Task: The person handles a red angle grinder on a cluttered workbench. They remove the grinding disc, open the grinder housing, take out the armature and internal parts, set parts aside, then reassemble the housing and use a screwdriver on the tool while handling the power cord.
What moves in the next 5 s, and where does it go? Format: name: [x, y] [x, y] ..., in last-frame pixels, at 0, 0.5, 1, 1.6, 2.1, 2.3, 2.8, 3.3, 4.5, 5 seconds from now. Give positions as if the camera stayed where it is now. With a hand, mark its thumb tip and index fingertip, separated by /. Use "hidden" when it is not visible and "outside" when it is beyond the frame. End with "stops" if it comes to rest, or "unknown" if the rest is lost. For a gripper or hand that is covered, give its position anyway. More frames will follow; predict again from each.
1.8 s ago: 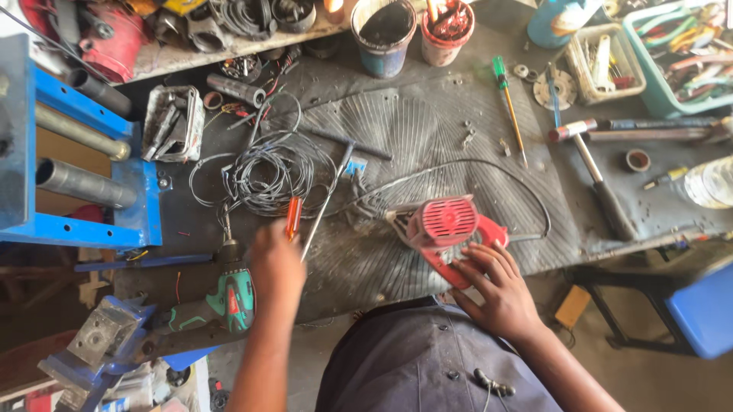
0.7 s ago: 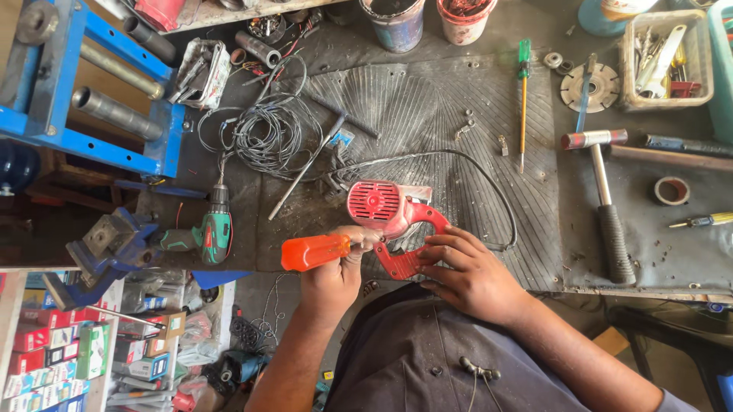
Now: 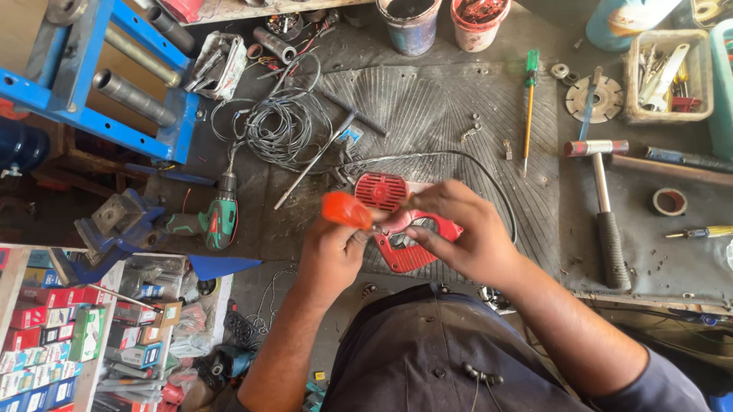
red corded power tool (grinder): [399, 217] [397, 239] [398, 234] [402, 245] [406, 253] [397, 246] stops
orange-handled screwdriver: [353, 213] [370, 203] [365, 200] [338, 202] [340, 205] [345, 205] [341, 214] [325, 199] [350, 204] [348, 202]
left hand: [373, 223]/[374, 212] [386, 225]/[371, 212] [349, 212]/[337, 191] [365, 184]/[351, 171] [362, 192]/[365, 173] [323, 167]/[362, 167] [364, 191]/[366, 186] [348, 175]/[340, 166] [330, 170]/[357, 186] [332, 189]/[368, 166]
right hand: [412, 241]/[407, 209] [362, 234]/[376, 214] [365, 231]/[372, 211] [372, 228]/[370, 207] [370, 230]/[363, 196] [374, 237]/[368, 217] stops

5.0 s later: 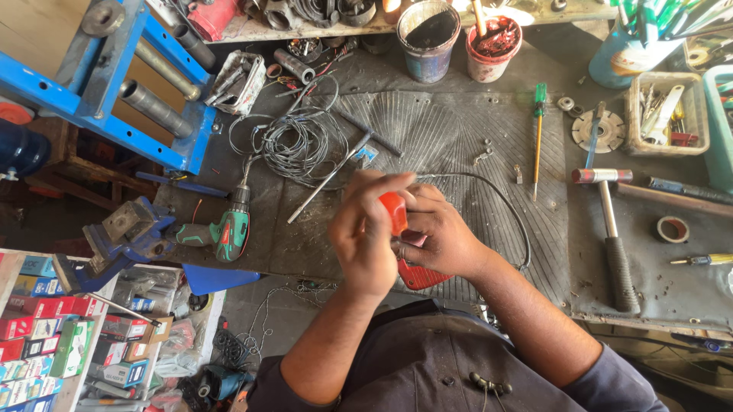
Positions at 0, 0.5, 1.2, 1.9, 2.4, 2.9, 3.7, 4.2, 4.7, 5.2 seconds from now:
red corded power tool (grinder): [416, 261] [415, 259] [423, 274] [424, 255] [416, 251] [420, 255] [422, 247] [420, 243] [420, 252] [419, 252]
orange-handled screwdriver: [393, 214] [400, 213] [395, 220] [407, 220] [396, 213] [399, 219] [369, 207] [382, 199] [404, 208] [403, 223]
left hand: [381, 201]/[410, 181] [389, 204]/[412, 187] [420, 223]/[416, 212] [391, 207]/[417, 219] [380, 199]/[418, 218] [389, 194]/[405, 228] [368, 209]/[388, 198] [359, 181]/[396, 183] [389, 199]/[420, 197] [406, 193]/[418, 213]
right hand: [398, 250]/[394, 229] [393, 252]/[398, 228] [394, 245]/[392, 213] [413, 224]/[406, 185] [401, 233]/[403, 188] [412, 226]/[404, 197] [420, 222]/[415, 191] [423, 222]/[421, 190] [417, 222]/[407, 207] [416, 219]/[413, 187]

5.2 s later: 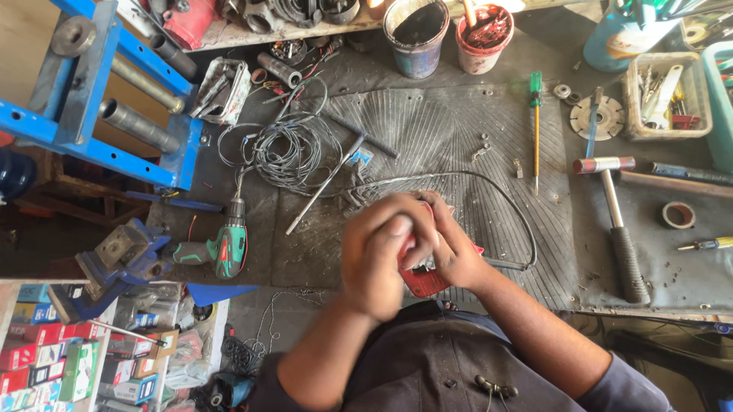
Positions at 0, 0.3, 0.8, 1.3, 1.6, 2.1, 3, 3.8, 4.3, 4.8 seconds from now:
red corded power tool (grinder): [424, 261] [420, 240] [431, 257] [422, 235] [424, 238] [423, 239] [428, 247] [430, 247] [426, 237] [413, 230]
orange-handled screwdriver: [408, 243] [376, 235] [384, 239] [393, 243] [398, 246] [386, 249] hidden hidden hidden hidden
left hand: [409, 212]/[422, 231] [394, 223]/[399, 221] [410, 236]/[426, 248] [413, 237]/[411, 268] [407, 252]/[412, 248] [396, 249]/[413, 242] [422, 238]/[433, 259] [399, 242]/[417, 237] [411, 255]/[427, 240] [406, 271]/[407, 290]

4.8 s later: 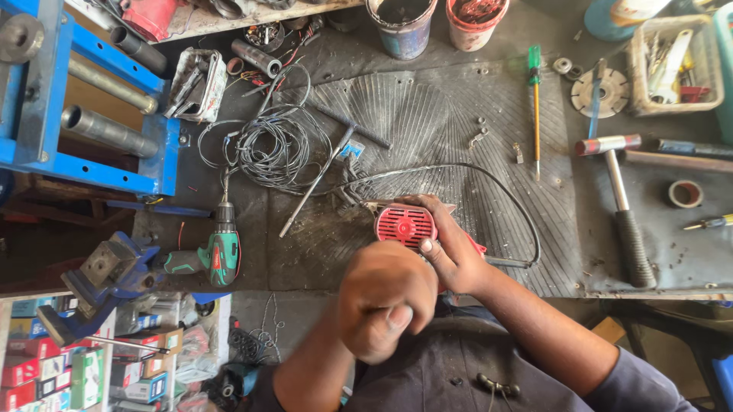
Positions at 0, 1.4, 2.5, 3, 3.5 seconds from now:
red corded power tool (grinder): [412, 231] [395, 277] [408, 257] [423, 240] [423, 240]
orange-handled screwdriver: hidden [332, 234] [303, 183] [303, 183] hidden
left hand: [411, 306]/[413, 320] [314, 250]/[312, 234] [350, 254]/[352, 241] [338, 219]/[338, 201] [338, 160]/[328, 151]
right hand: [423, 244]/[410, 198] [378, 322]/[385, 278] [398, 271]/[398, 239] [500, 170]/[509, 160] [526, 173]/[533, 159]

